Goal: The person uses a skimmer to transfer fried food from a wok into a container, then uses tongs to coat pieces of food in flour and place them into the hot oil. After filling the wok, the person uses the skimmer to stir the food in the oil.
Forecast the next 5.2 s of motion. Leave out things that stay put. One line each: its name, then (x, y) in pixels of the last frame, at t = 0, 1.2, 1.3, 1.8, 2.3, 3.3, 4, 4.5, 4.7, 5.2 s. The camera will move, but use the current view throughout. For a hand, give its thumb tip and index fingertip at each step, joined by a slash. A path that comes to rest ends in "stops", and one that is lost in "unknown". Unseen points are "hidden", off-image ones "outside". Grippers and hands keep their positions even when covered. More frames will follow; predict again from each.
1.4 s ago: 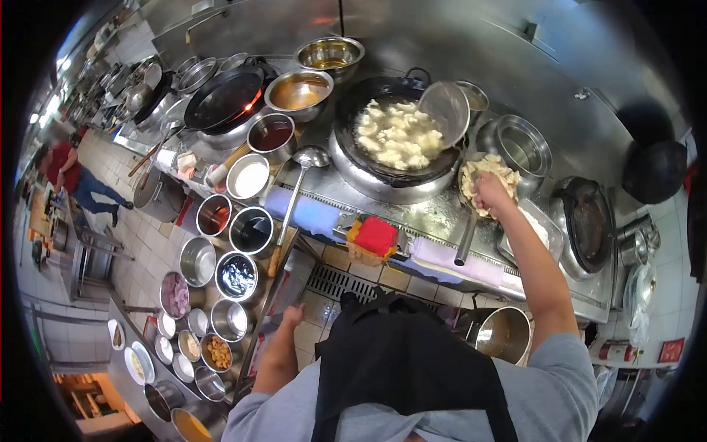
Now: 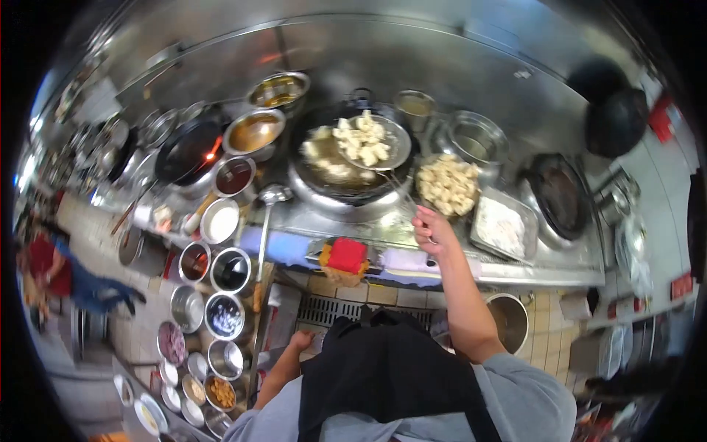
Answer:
wire mesh skimmer: (376, 143) (495, 168) (495, 158) (495, 161) (470, 140) (477, 144) (510, 169) (524, 172) (521, 163) (464, 120)
perforated steel ladle: (446, 190) (449, 188) (448, 188) (451, 190) (449, 209) (444, 199) (444, 191) stops
pile of fried food pieces: (447, 183) (448, 185) (449, 185) (451, 186) (449, 206) (445, 196) (444, 186) stops
left hand: (314, 330)/(312, 333) (441, 239)/(439, 245) (441, 239)/(438, 245) (437, 238)/(438, 246) (419, 260)/(421, 267) (426, 250)/(425, 258) (403, 231)/(397, 226) (415, 232)/(403, 215) (434, 189)/(429, 164) (369, 285)/(371, 279)
right hand: (420, 210)/(418, 205) (507, 247)/(507, 237) (506, 246)/(509, 234) (498, 251)/(503, 241) (484, 216)/(485, 206) (488, 226)/(487, 217) (516, 262)/(515, 250) (529, 270)/(528, 257) (528, 263)/(528, 251) (488, 222)/(485, 212)

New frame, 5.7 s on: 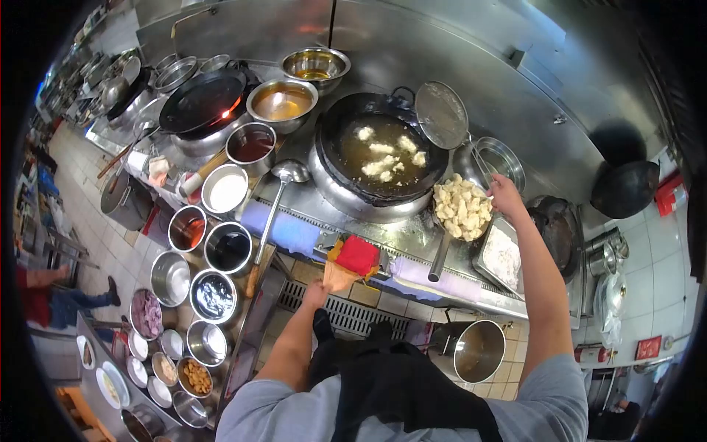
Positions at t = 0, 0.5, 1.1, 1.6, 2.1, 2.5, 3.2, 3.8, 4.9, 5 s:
wire mesh skimmer: (442, 115) (391, 157) (390, 136) (416, 151) (372, 156) (441, 151) (522, 212) (521, 203) (490, 181) (485, 182)
perforated steel ladle: (461, 211) (461, 211) (461, 211) (461, 211) (461, 211) (461, 211) (461, 209) (462, 210) (444, 235) (443, 234)
pile of fried food pieces: (463, 207) (463, 207) (463, 207) (463, 207) (463, 207) (463, 207) (461, 207) (463, 207) (444, 234) (442, 233)
left hand: (331, 284)/(326, 287) (316, 302)/(313, 307) (301, 316)/(300, 317) (301, 317)/(299, 319) (298, 330)/(298, 332) (310, 320)/(311, 323) (452, 258)/(451, 265) (445, 258)/(446, 266) (423, 283)/(425, 290) (421, 283)/(424, 290)
right hand: (492, 182)/(491, 173) (427, 219)/(426, 216) (427, 206)/(425, 200) (477, 207)/(472, 203) (437, 221)/(434, 219) (473, 254)/(470, 246) (513, 289)/(511, 281) (505, 291)/(509, 282) (483, 229)/(484, 224) (469, 223)/(467, 222)

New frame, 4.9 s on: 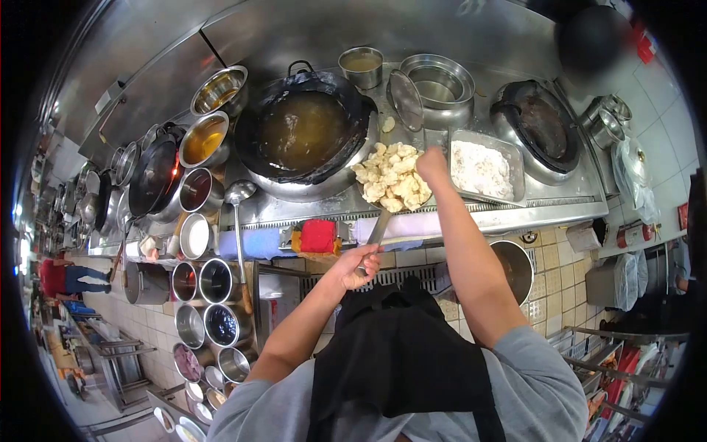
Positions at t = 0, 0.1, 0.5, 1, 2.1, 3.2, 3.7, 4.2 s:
wire mesh skimmer: (405, 102) (399, 106) (397, 102) (446, 94) (348, 63) (405, 79) (489, 104) (569, 291)
perforated steel ladle: (394, 178) (393, 178) (392, 171) (407, 144) (398, 153) (402, 154) stops
pile of fried food pieces: (393, 177) (390, 177) (389, 169) (407, 140) (387, 148) (398, 147) (401, 148) (406, 150)
left hand: (374, 241)/(381, 247) (372, 242)/(379, 248) (379, 234)/(384, 239) (404, 203)/(408, 207) (391, 217)/(388, 221) (390, 219)/(389, 224) (390, 219)/(392, 221) (393, 220)/(385, 224)
right hand: (424, 154)/(425, 148) (404, 157)/(403, 156) (411, 158)/(409, 153) (487, 192)/(481, 179) (387, 106)/(391, 98) (442, 156)/(439, 147) (486, 217)/(491, 203) (517, 347)/(519, 343)

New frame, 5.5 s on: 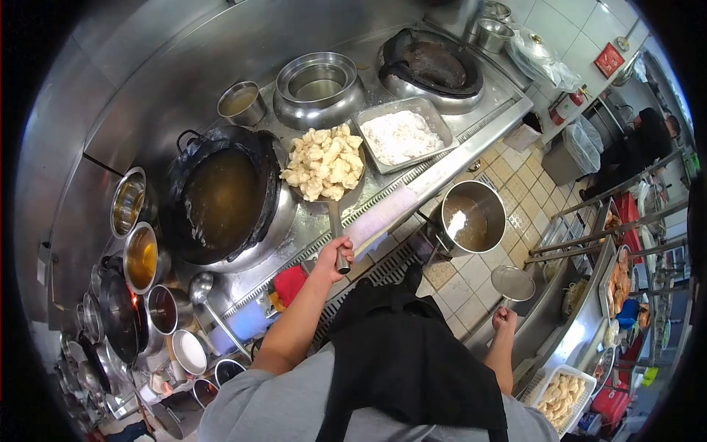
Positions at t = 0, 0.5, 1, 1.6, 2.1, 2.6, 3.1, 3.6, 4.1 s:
wire mesh skimmer: (513, 284) (511, 284) (511, 276) (613, 274) (594, 424) (575, 428) (609, 401) (639, 334) (586, 343)
perforated steel ladle: (325, 166) (324, 166) (322, 150) (506, 193) (577, 372) (597, 368) (614, 321) (537, 300) (552, 319)
pile of fried food pieces: (324, 162) (324, 163) (341, 155) (588, 293) (591, 394) (555, 412) stops
left hand: (346, 234)/(344, 239) (343, 234)/(338, 242) (339, 245)/(340, 246) (495, 333)/(499, 338) (553, 406)/(550, 403) (564, 379)/(566, 374) (576, 373)/(574, 371) (512, 340)/(510, 337) (529, 344)/(528, 342)
right hand: (504, 305)/(506, 306) (504, 306)/(507, 307) (505, 308)/(508, 312) (564, 397)/(570, 383) outside outside outside (583, 398)/(589, 390) (545, 366)/(554, 369)

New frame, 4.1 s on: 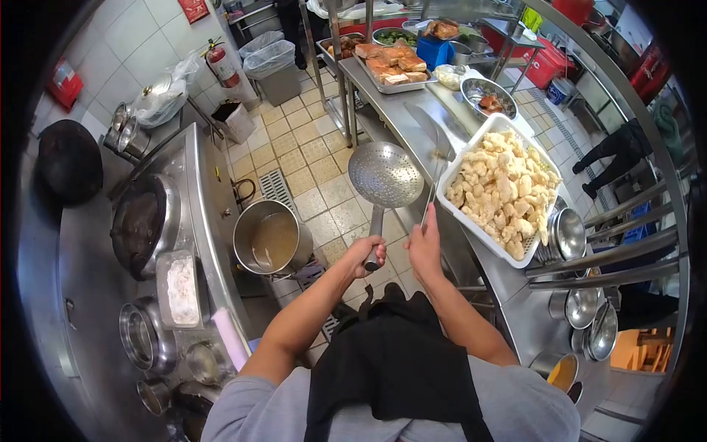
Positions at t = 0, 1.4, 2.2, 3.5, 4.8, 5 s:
wire mesh skimmer: (431, 130) (391, 35) (151, 350) (189, 363) stops
perforated steel ladle: (386, 175) (392, 128) (203, 374) (182, 363) stops
metal tongs: hidden hidden hidden hidden (325, 439) (265, 429)
left hand: (383, 237)/(380, 241) (382, 247)/(387, 244) (236, 384)/(241, 391) (345, 354)/(348, 354) (311, 434)/(307, 428) (256, 403)/(255, 397)
right hand: (418, 223)/(432, 204) (483, 225)/(469, 203) (221, 338)/(207, 335) (262, 290)/(261, 290) (321, 388)/(302, 402) (275, 377)/(259, 388)

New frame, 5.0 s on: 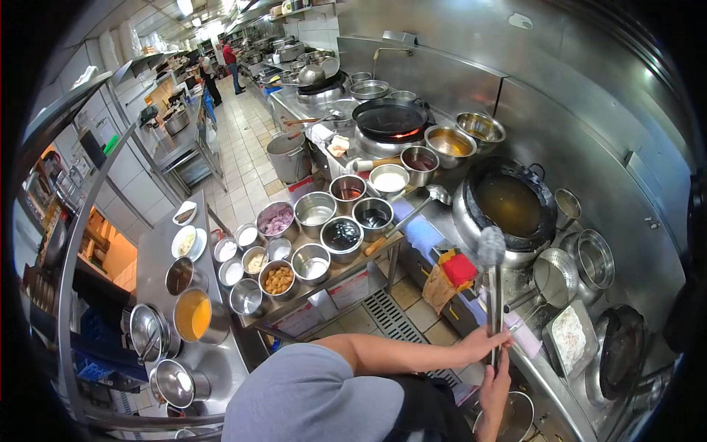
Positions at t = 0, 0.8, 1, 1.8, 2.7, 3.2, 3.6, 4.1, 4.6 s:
metal tongs: (494, 298) (609, 373) (604, 369) (577, 364) (592, 379) (604, 360) (591, 361) (589, 356) (600, 372)
left hand: (507, 331)/(507, 332) (552, 340)/(551, 337) (550, 324)/(549, 316) (553, 326)/(550, 327) (556, 317)/(554, 315) (556, 317)/(557, 312) (557, 317)/(557, 313) (557, 318)/(555, 314) (535, 341)/(534, 341)
right hand: (491, 364)/(504, 346) (619, 390)/(623, 386) (620, 378)/(623, 373) (575, 386)/(579, 385) (595, 401)/(598, 398) (614, 368)/(616, 373) (600, 371)/(598, 380) (596, 369)/(592, 376) (603, 394)/(608, 388)

